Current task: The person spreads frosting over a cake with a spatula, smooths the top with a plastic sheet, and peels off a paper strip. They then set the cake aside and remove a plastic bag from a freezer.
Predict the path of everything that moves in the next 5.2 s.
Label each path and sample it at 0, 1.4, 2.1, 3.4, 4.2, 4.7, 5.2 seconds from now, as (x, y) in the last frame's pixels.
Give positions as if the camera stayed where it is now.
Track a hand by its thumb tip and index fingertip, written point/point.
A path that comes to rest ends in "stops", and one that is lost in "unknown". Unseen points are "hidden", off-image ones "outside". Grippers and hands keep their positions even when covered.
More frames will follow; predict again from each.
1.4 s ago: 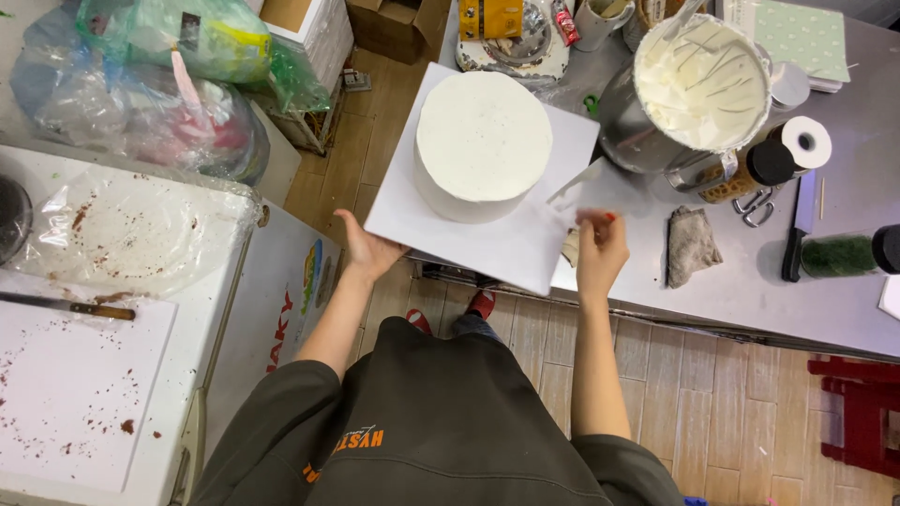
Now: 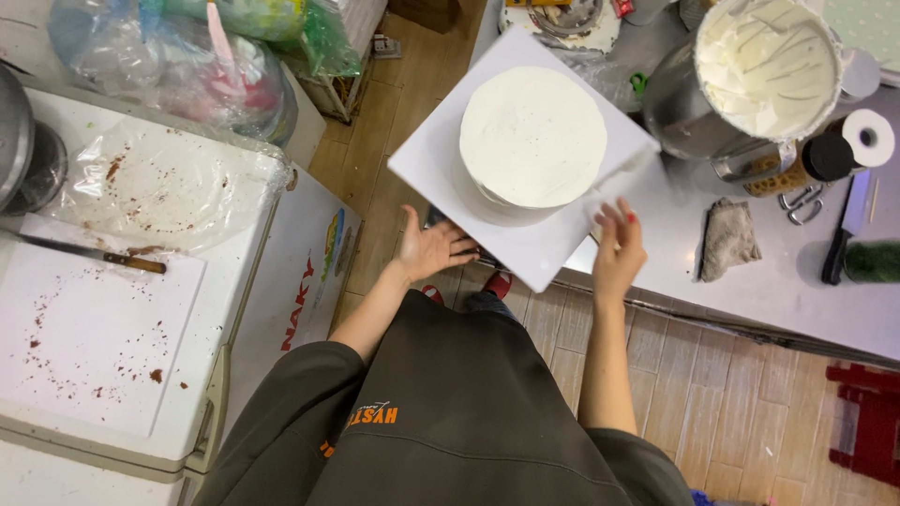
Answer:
white frosted cake on a square board: (529, 152) (508, 131) (530, 161) (510, 146) (532, 151) (513, 132) (518, 158)
clear plastic scraper sheet: (619, 183) (541, 203) (568, 236) (544, 222) (569, 223) (545, 201) (547, 242)
left hand: (401, 201)/(470, 214) (399, 198)/(454, 213) (370, 193)/(435, 194) (377, 191)/(433, 195) (399, 195)/(454, 207) (362, 185)/(425, 183) (363, 188)/(421, 194)
right hand: (611, 218)/(620, 199) (525, 230)/(530, 214) (552, 257)/(558, 242) (531, 246)/(536, 235) (550, 246)/(557, 232) (531, 230)/(536, 214) (529, 266)/(538, 252)

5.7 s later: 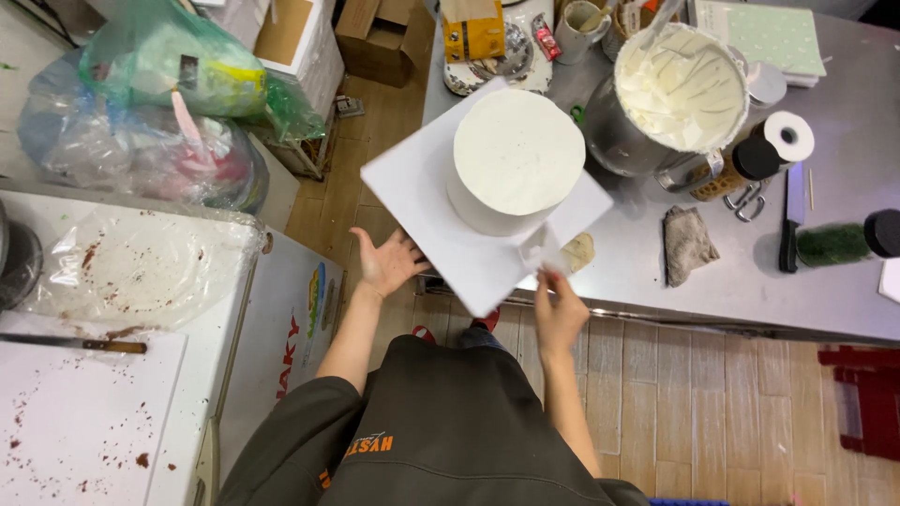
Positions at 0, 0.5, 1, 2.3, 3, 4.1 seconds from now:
white frosted cake on a square board: (509, 171) (507, 155) (498, 159) (487, 187) (487, 189) (476, 193)
clear plastic scraper sheet: (543, 253) (620, 251) (637, 229) (653, 185) (655, 195) (606, 229)
left hand: (347, 226)/(416, 220) (412, 240)/(432, 248) (449, 282)/(458, 282) (420, 266)/(414, 256) (419, 270)/(414, 260) (412, 295)/(409, 288)
right hand: (543, 276)/(548, 264) (617, 273)/(610, 270) (634, 251)/(627, 249) (657, 211)/(649, 216) (663, 219)/(652, 221) (619, 253)/(610, 249)

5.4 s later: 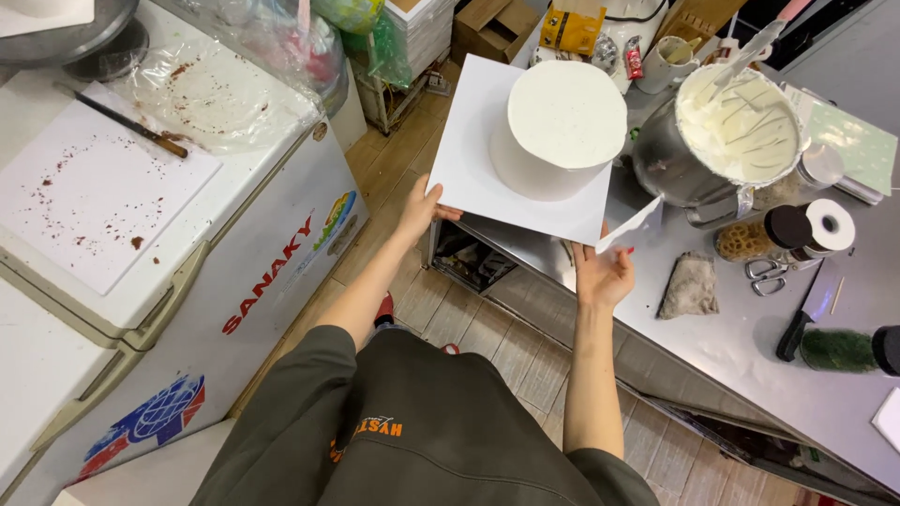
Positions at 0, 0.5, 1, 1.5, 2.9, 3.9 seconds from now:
white frosted cake on a square board: (551, 138) (577, 98) (566, 102) (542, 136) (534, 116) (539, 109)
clear plastic scraper sheet: (633, 228) (681, 196) (669, 195) (614, 221) (854, 146) (846, 146)
left hand: (439, 183)/(442, 173) (449, 112)/(460, 103) (438, 125)/(448, 114) (426, 179)/(430, 174) (467, 205)/(474, 209) (470, 201)/(477, 196)
right hand: (623, 253)/(617, 248) (666, 223)/(659, 218) (657, 222)/(651, 217) (612, 251)/(609, 248) (815, 178)/(824, 161) (781, 184)/(792, 168)

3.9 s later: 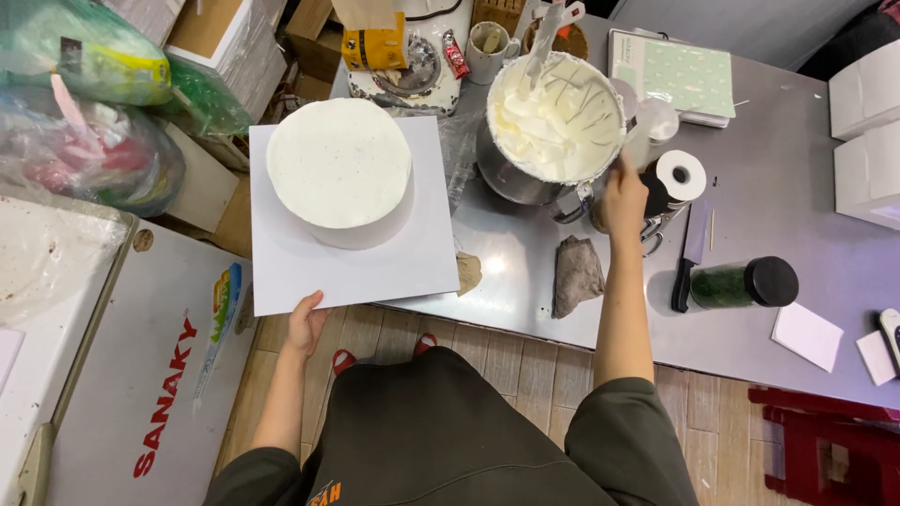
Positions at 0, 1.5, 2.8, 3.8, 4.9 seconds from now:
white frosted cake on a square board: (343, 183) (343, 183) (189, 260) hidden hidden
clear plastic scraper sheet: (636, 146) (585, 273) (298, 394) hidden hidden
left hand: (317, 292)/(329, 278) (298, 286)/(308, 267) (77, 445)/(57, 443) outside outside
right hand: (612, 174)/(617, 153) (609, 274)/(606, 286) (131, 374)/(107, 391) outside outside

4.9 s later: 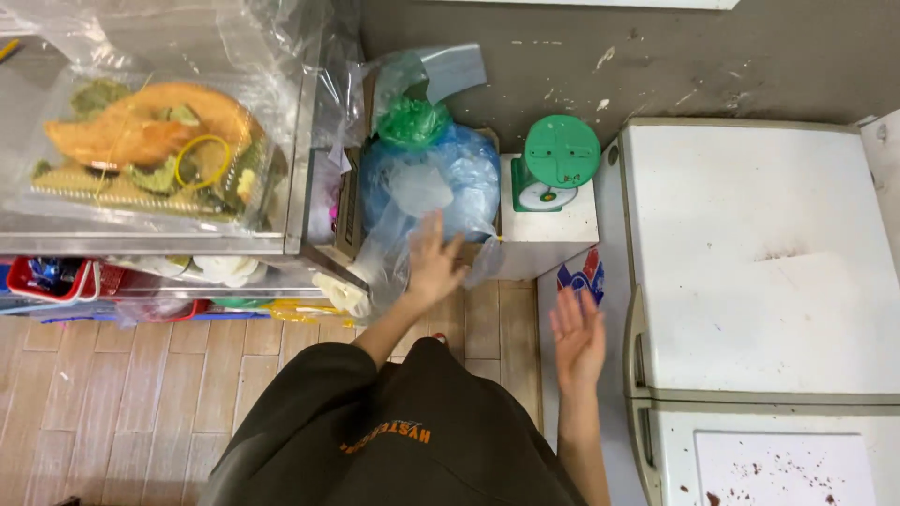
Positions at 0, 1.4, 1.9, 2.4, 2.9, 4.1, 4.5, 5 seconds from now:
white chest freezer lid: (752, 256) (752, 256) (752, 256) (744, 199) (729, 215) outside stops
left hand: (465, 270)/(460, 233) outside outside (650, 334)/(648, 312) (603, 343)/(611, 336) (599, 233)/(605, 211) (580, 250)/(581, 225) (577, 246)/(580, 224)
right hand: (603, 312)/(583, 288) outside outside outside (790, 500)/outside (743, 371)/(753, 354) (687, 244)/(682, 240) (625, 205)/(627, 199)

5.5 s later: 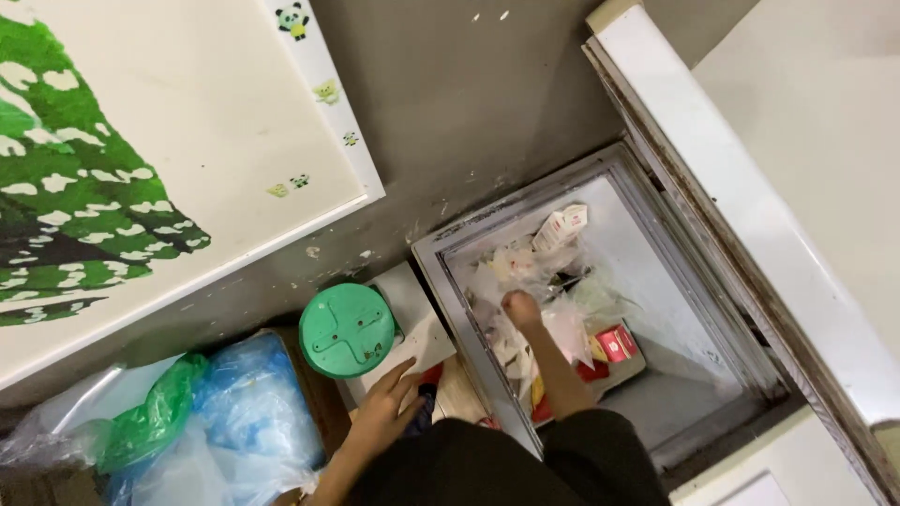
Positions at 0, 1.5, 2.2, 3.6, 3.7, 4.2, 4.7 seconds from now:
clear plastic piping bag of white cream: hidden hidden hidden (568, 244) (560, 248) (540, 200) (540, 200)
left hand: (419, 402)/(419, 377) (383, 368)/(405, 356) (411, 329)/(426, 323) (494, 302)/(499, 278) (476, 296)/(480, 274) (470, 276)/(471, 258) (470, 280)/(476, 266)
right hand: (499, 304)/(500, 301) (533, 354)/(528, 345) (482, 306)/(482, 299) (554, 301)/(563, 274) (554, 292)/(555, 266) (534, 261)/(526, 250) (538, 258)/(539, 251)

